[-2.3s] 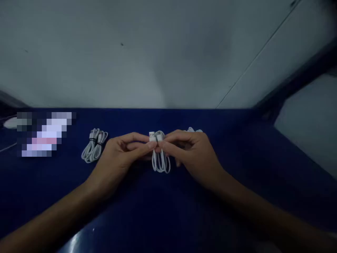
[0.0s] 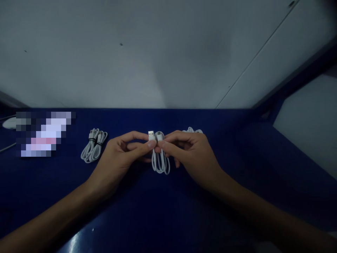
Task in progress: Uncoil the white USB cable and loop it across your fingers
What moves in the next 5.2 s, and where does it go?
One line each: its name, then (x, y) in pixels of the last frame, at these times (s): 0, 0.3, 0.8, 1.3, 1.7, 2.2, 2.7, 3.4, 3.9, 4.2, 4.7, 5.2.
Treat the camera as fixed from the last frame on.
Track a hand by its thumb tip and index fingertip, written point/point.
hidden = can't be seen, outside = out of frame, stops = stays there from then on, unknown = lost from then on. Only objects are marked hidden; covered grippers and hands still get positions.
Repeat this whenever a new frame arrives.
left hand: (158, 145)/(156, 140) (160, 145)/(156, 142) (159, 146)/(155, 142) (157, 147)/(155, 142) (157, 148)/(154, 143) (158, 148)/(155, 144) (158, 145)/(156, 146) (160, 150)/(156, 144) (159, 149)/(156, 145) (160, 148)/(156, 145) (159, 149)/(154, 143) (153, 136)/(161, 143)

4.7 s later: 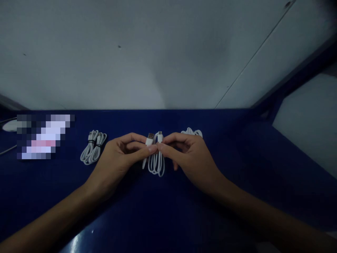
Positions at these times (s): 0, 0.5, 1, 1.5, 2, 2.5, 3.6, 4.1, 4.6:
white USB cable: (155, 155) (156, 154) (162, 151) (158, 154) (157, 155) (156, 155) (157, 157) stops
left hand: (158, 150)/(153, 144) (151, 138)/(160, 144) (158, 149)/(162, 142) (157, 148)/(157, 144) stops
right hand: (153, 146)/(155, 148) (156, 140)/(158, 150) (164, 134)/(155, 143) (161, 137)/(155, 149) (161, 136)/(154, 149) (160, 136)/(158, 152) (158, 141)/(158, 158) stops

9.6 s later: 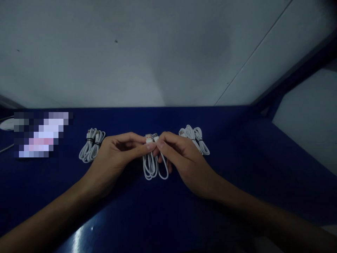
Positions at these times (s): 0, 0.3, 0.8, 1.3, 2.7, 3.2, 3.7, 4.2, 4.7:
white USB cable: (154, 157) (154, 156) (153, 158) (154, 159) (152, 151) (153, 149) (154, 151) (154, 152) (152, 155)
left hand: (155, 146)/(152, 145) (156, 146)/(152, 145) (155, 149)/(152, 147) (155, 149)/(153, 148) (150, 136)/(152, 134) (151, 142)/(154, 135) (152, 140)/(163, 138) (151, 139)/(160, 139) (152, 139)/(168, 151)
right hand: (155, 140)/(156, 157) (156, 141)/(155, 158) (155, 141)/(153, 158) (155, 142)/(153, 158) (154, 137)/(156, 153) (169, 125)/(164, 140) (171, 125)/(168, 138) (152, 142)/(154, 143) (146, 149)/(151, 157)

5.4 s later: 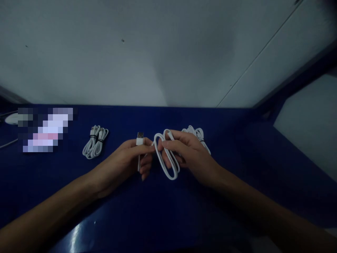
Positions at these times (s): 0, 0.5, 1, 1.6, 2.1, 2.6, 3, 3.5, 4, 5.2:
white USB cable: (162, 153) (157, 146) (157, 138) (157, 131) (159, 139) (156, 143) (157, 144) (159, 143) (156, 144) (160, 143)
left hand: (159, 146)/(157, 155) (157, 134)/(165, 143) (144, 128)/(155, 128) (139, 124)/(154, 128) (150, 130)/(164, 140) (158, 136)/(161, 155) (161, 143)/(158, 159) (160, 148)/(155, 158) (155, 137)/(151, 150) (149, 130)/(165, 137)
right hand: (159, 141)/(162, 154) (161, 131)/(169, 152) (176, 121)/(165, 130) (180, 115)/(169, 124) (162, 122)/(164, 134) (156, 134)/(158, 135) (158, 129)/(161, 130) (162, 125)/(162, 131) (160, 138)/(156, 143) (166, 124)/(169, 134)

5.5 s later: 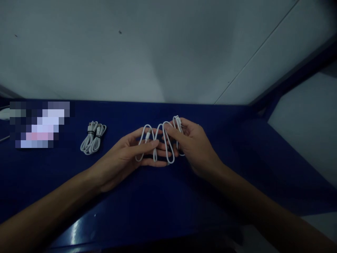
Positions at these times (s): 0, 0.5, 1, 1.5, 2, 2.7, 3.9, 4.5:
white USB cable: (160, 141) (157, 136) (157, 134) (157, 138) (159, 142) (157, 144) (156, 144) (154, 142)
left hand: (160, 141)/(167, 135) (151, 131)/(158, 126) (146, 121)/(158, 123) (142, 125)/(155, 122) (143, 131)/(158, 127) (143, 133)/(153, 127) (139, 130)/(149, 122) (138, 127)/(148, 122)
right hand: (160, 122)/(168, 133) (168, 119)/(159, 123) (168, 120)/(165, 120) (166, 125)/(163, 122) (167, 128)/(168, 126) (164, 131)/(162, 132) (177, 122)/(160, 135) (167, 131)/(159, 142)

